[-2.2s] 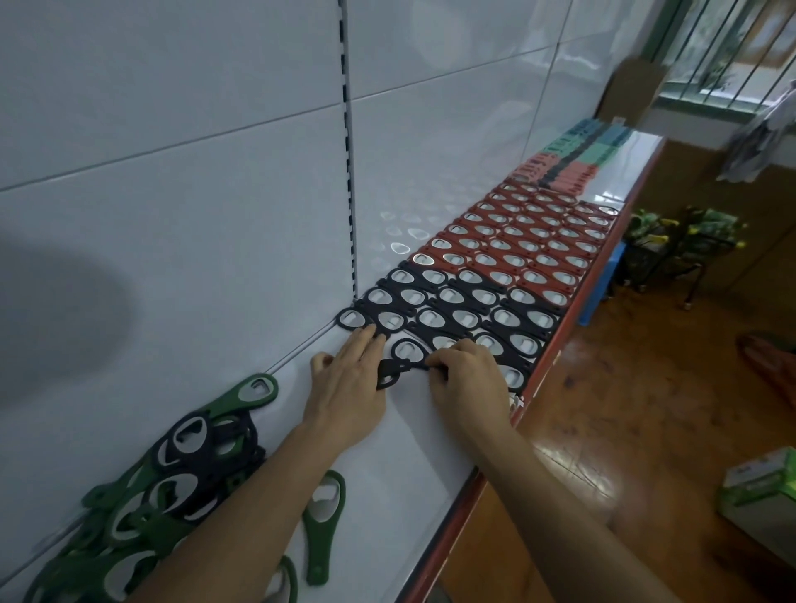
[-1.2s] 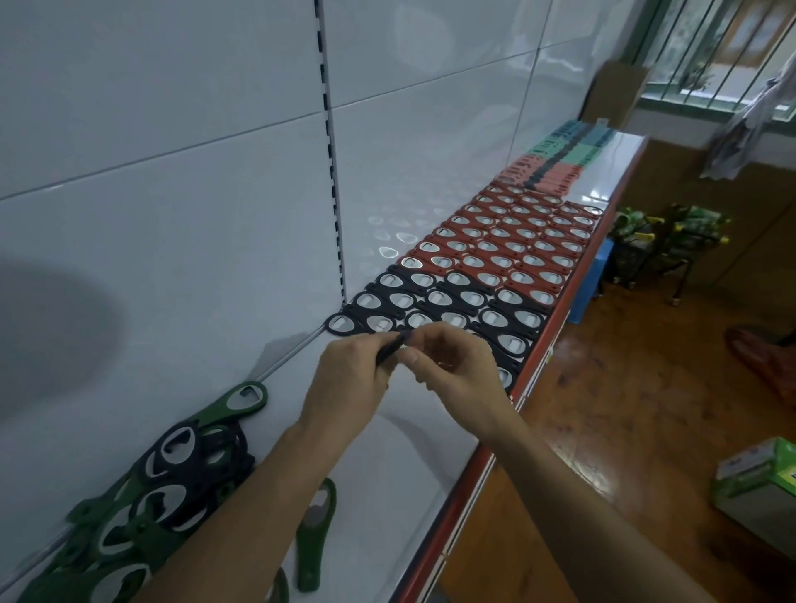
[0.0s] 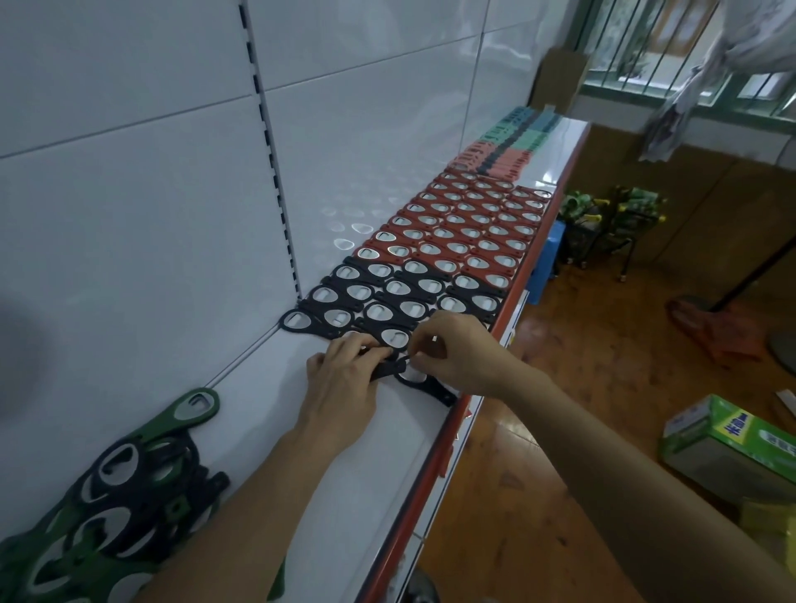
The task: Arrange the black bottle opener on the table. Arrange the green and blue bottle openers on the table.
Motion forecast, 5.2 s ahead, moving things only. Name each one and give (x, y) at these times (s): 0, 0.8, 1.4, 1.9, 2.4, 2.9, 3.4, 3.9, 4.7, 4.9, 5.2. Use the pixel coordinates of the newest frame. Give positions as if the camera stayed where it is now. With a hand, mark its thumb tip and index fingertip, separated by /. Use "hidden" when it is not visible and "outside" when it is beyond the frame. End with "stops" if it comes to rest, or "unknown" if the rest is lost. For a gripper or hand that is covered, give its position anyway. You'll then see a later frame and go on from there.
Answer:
black bottle opener: (424, 380) (423, 364) hidden hidden hidden hidden hidden (426, 367) stops
black bottle opener: hidden hidden (340, 350) (306, 375) (304, 357) (303, 348) stops
pile of green and blue bottle openers: (99, 522) (99, 522) (99, 522) (99, 522) (99, 522) (99, 522) (99, 522) (152, 560) (141, 594) (146, 581) outside
left hand: (369, 375)/(389, 346) (372, 375)/(390, 349) (322, 367)/(324, 367) (287, 398)/(301, 374) (297, 387)/(307, 356) (315, 376)/(312, 339) (312, 373)/(300, 332) (132, 535)/(86, 511) (108, 576)/(66, 519) (83, 563)/(77, 527) outside/(3, 505)
right hand: (412, 355)/(409, 349) (426, 369)/(415, 359) (364, 325)/(363, 326) (320, 310)/(314, 308) (347, 340)/(340, 317) (342, 348)/(336, 323) (344, 350)/(337, 317) (230, 424)/(209, 399) (173, 532)/(123, 498) (178, 502)/(154, 489) (116, 478)/(96, 484)

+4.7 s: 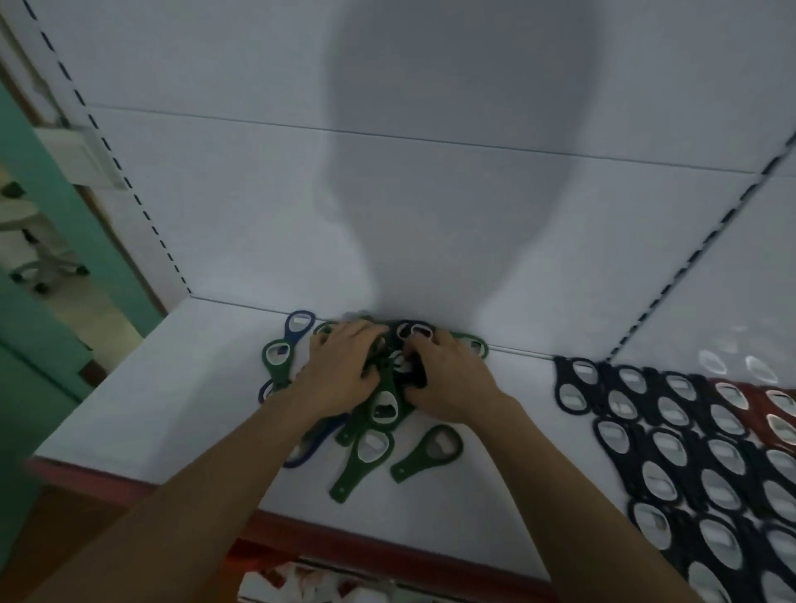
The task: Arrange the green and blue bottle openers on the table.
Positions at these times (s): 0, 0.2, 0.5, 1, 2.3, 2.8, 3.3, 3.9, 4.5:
bunch of black bottle openers: hidden hidden (411, 319) (384, 308) (352, 310) (338, 328) (344, 326) (349, 331) (368, 328)
pile of green and blue bottle openers: (371, 392) (377, 389) (367, 388) (358, 382) (352, 393) stops
left hand: (373, 369)/(388, 330) (374, 352)/(387, 338) (375, 301)/(386, 299) (376, 304)/(393, 289) (358, 292)/(359, 278) (332, 314)/(338, 281) (365, 297)/(368, 274) (364, 310)/(370, 288) (384, 317)/(387, 293)
right hand: (402, 386)/(407, 347) (417, 377)/(418, 359) (416, 334)/(410, 326) (401, 331)/(393, 328) (387, 313)/(390, 320) (411, 356)/(412, 322) (403, 316)/(411, 316) (435, 375)/(448, 371) (419, 365)/(442, 368)

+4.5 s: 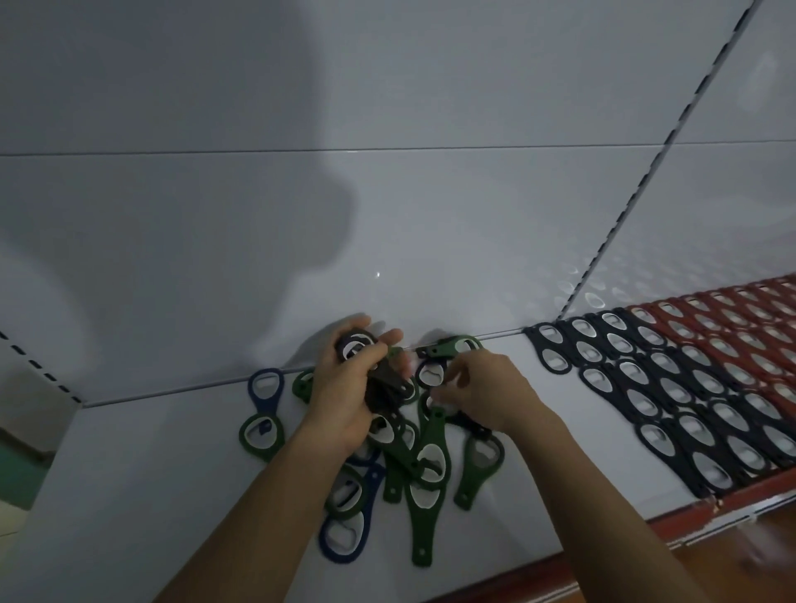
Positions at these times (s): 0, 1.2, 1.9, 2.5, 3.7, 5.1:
bunch of black bottle openers: (372, 366) (350, 370) (287, 380) (301, 405) (528, 369) (541, 369)
green bottle opener: (453, 347) (439, 353) (470, 345) stops
pile of green and blue bottle openers: (392, 448) (392, 448) (367, 438) (371, 443) (382, 383) (382, 383)
left hand: (387, 348)/(378, 321) (367, 343)/(357, 321) (308, 366)/(293, 332) (302, 358)/(296, 347) (552, 356)/(558, 330) (556, 360)/(569, 336)
right hand: (428, 384)/(447, 378) (439, 352)/(439, 346) (377, 443)/(374, 409) (382, 395)/(378, 395) (629, 381)/(635, 360) (586, 368)/(593, 368)

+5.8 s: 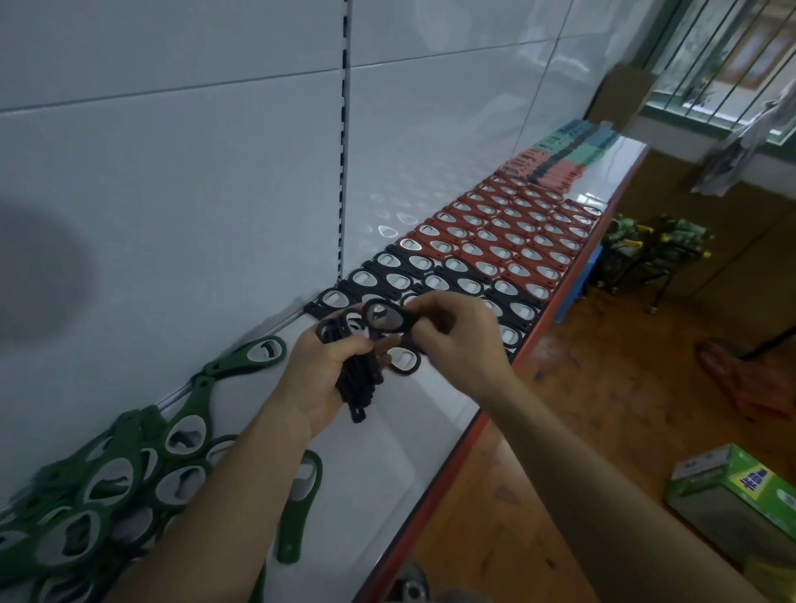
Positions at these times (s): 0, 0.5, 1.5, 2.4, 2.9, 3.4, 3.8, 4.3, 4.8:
bunch of black bottle openers: (352, 368) (387, 369) (389, 373) (259, 368) (274, 374) (279, 370) (295, 380) (312, 352) (326, 361)
black bottle opener: (393, 318) (446, 393) (452, 387) (452, 393) stops
black bottle opener: hidden hidden hidden (344, 307) (317, 341) (320, 334) (317, 331) stops
black bottle opener: hidden hidden hidden hidden hidden (295, 339) (324, 336) (361, 371) (371, 369)
left hand: (375, 344)/(379, 318) (382, 382)/(404, 344) (388, 386)/(404, 356) (270, 297)/(286, 308) (283, 340)/(292, 321) (296, 337)/(311, 330) (326, 331)/(323, 329) (333, 344)/(325, 352) (325, 365)/(336, 340)
right hand: (417, 324)/(402, 315) (420, 370)/(407, 356) (452, 402)/(435, 378) (359, 320)/(359, 312) (331, 355)/(317, 353) (328, 340)/(318, 344) (317, 379)/(334, 363) (394, 386)/(376, 382) (391, 379)/(373, 374)

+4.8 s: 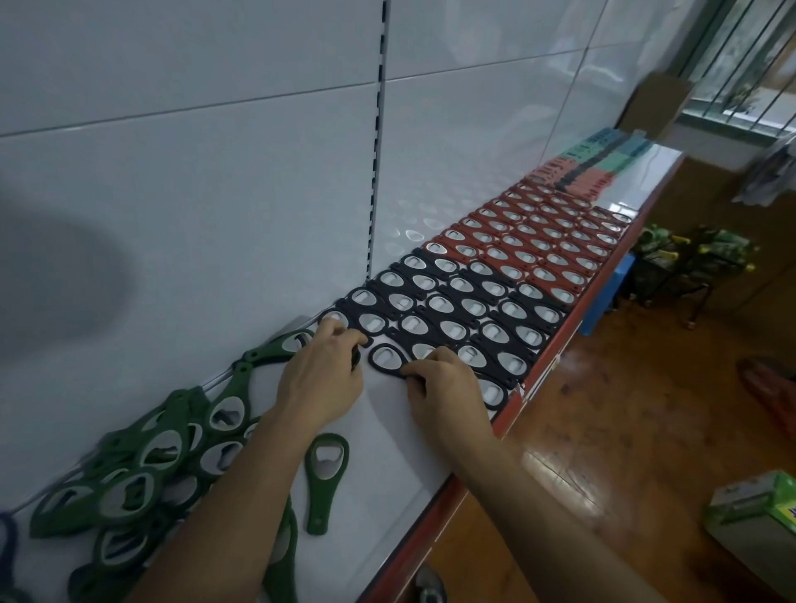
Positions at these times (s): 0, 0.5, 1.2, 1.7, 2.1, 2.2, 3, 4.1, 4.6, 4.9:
bunch of black bottle openers: (353, 354) (343, 342) (376, 390) (400, 378) (400, 380) (401, 381) (402, 372) (297, 339) (283, 349) (290, 349)
black bottle opener: hidden hidden (408, 346) (446, 393) (455, 397) (455, 398) (455, 394) hidden hidden (448, 394)
black bottle opener: hidden hidden hidden hidden hidden hidden hidden (370, 305) (341, 361) (330, 364)
left hand: (352, 357)/(363, 334) (352, 348)/(355, 324) (386, 332)/(397, 328) (397, 382)/(413, 362) (399, 384)/(410, 357) (401, 385)/(411, 356) (416, 372)/(407, 358) (297, 335)/(306, 321) (264, 363)/(275, 376) (282, 360)/(300, 337)
right hand: (415, 373)/(398, 367) (409, 362)/(401, 353) (410, 365)/(414, 349) (456, 405)/(445, 391) (467, 407)/(455, 398) (471, 407)/(458, 399) (470, 403)/(458, 398) (393, 327)/(393, 318) (333, 330)/(325, 314) (329, 365)/(330, 358)

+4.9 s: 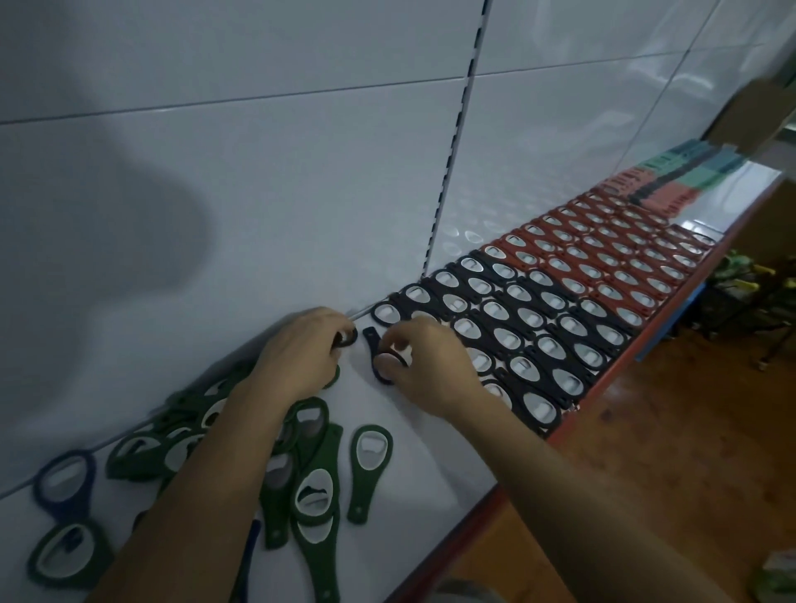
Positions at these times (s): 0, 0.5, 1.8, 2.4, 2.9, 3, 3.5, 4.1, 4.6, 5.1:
bunch of black bottle openers: (343, 337) (342, 352) (389, 347) (381, 358) (377, 334) (379, 345) (404, 367) (430, 390) stops
black bottle opener: (382, 357) (380, 334) (397, 346) stops
black bottle opener: hidden hidden (448, 368) (429, 377) (437, 380) (450, 389) stops
black bottle opener: hidden hidden hidden hidden hidden hidden (507, 353) (493, 439) (493, 432) (494, 427)
left hand: (335, 347)/(354, 326) (345, 366)/(353, 334) (384, 352)/(403, 335) (375, 355)/(401, 340) (381, 337)/(404, 318) (393, 326)/(409, 293) (423, 336)/(443, 334) (449, 387)/(451, 385) (449, 398)/(450, 395) (451, 397)/(449, 392)
right hand: (380, 358)/(382, 351) (397, 347)/(384, 349) (452, 354)/(453, 333) (439, 391)/(424, 382) (430, 381)/(428, 362) (427, 368)/(432, 359) (488, 368)/(500, 345) (493, 421)/(484, 405) (498, 448)/(480, 428) (495, 444)/(482, 426)

